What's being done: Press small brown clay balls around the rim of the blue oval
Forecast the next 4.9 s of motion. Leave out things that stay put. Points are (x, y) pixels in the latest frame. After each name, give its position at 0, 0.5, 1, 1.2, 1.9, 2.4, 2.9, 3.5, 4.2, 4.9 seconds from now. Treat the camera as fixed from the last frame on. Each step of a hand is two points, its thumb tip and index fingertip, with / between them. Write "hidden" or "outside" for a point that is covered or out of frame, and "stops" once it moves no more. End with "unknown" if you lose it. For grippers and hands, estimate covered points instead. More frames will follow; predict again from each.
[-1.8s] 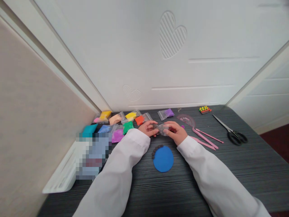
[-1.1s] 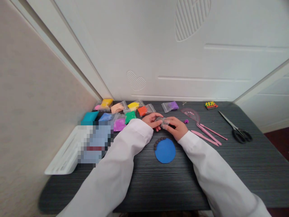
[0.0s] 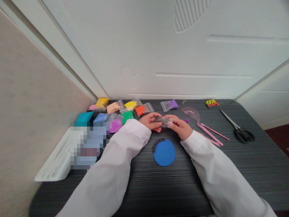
small clear bag of brown clay: (163, 122) (157, 113) (161, 118) (162, 120) (159, 119) (156, 114) (156, 114) (161, 118) (159, 116) (159, 116)
small piece of brown clay: hidden (182, 117) (180, 119) (179, 119) (175, 121) (180, 123) (186, 125) (177, 122) hidden hidden
left hand: (162, 125)/(161, 117) (155, 116)/(152, 111) (159, 121)/(157, 114) (160, 123)/(159, 116) (157, 120)/(155, 113) (154, 116)/(151, 111) (154, 116)/(151, 111) (158, 122)/(158, 112) (155, 120)/(156, 110) (155, 120)/(156, 111)
right hand: (169, 123)/(166, 124) (184, 112)/(181, 117) (170, 121)/(168, 117) (168, 122)/(166, 118) (175, 119)/(173, 121) (182, 114)/(185, 126) (182, 121)/(181, 117) (178, 124)/(176, 118) (191, 153)/(184, 145) (183, 176)/(183, 149)

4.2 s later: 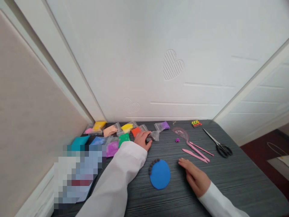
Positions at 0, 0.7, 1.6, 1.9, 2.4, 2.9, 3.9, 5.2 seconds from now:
left hand: (150, 142)/(151, 132) (151, 141)/(151, 133) (152, 142)/(152, 134) (152, 142)/(151, 134) (152, 142)/(151, 134) (152, 142)/(151, 134) (152, 142)/(152, 134) (165, 191)/(163, 171)
right hand: (185, 173)/(178, 164) (181, 199)/(178, 169) (189, 199)/(184, 172) (178, 183)/(174, 160) (180, 187)/(177, 163) (183, 186)/(180, 162) (185, 181)/(179, 162) (176, 156)/(172, 152)

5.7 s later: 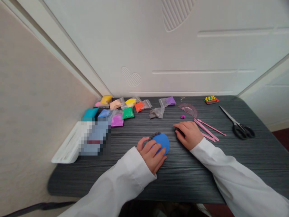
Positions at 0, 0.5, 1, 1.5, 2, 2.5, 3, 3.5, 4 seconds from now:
small piece of brown clay: hidden (177, 128) (172, 126) (167, 125) (163, 123) hidden hidden hidden hidden
left hand: (164, 156)/(167, 151) (151, 116)/(150, 111) (156, 115)/(158, 109) stops
right hand: (177, 132)/(173, 127) (173, 130)/(173, 126) (166, 126)/(167, 123) (165, 133)/(164, 122) (165, 132)/(163, 122) (170, 130)/(167, 126) (171, 140)/(167, 127) (170, 143)/(167, 128) (172, 142)/(168, 128)

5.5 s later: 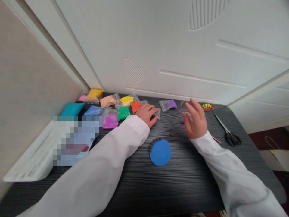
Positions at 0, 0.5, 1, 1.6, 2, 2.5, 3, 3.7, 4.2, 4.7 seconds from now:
pink plastic clay knife: (203, 141) (203, 141) (203, 141) (203, 141) (194, 134) (192, 131) (181, 135) stops
right hand: (188, 114)/(189, 100) (175, 137)/(172, 122) (170, 151)/(169, 131) (174, 153)/(172, 133) (196, 135)/(196, 132) (193, 135)/(192, 132) (184, 141)/(183, 138) stops

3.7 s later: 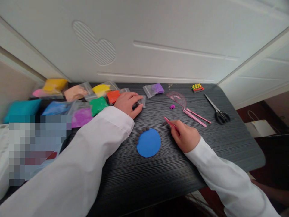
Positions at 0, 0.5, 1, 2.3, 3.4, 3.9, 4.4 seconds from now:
pink plastic clay knife: (169, 122) (169, 122) (169, 123) (170, 126) (171, 121) (186, 116) (185, 120)
right hand: (173, 128)/(170, 123) (174, 130)/(171, 125) (174, 129)/(171, 125) (173, 130)/(172, 128) (176, 128)/(174, 123) (184, 126)/(183, 122) (172, 125)/(169, 122)

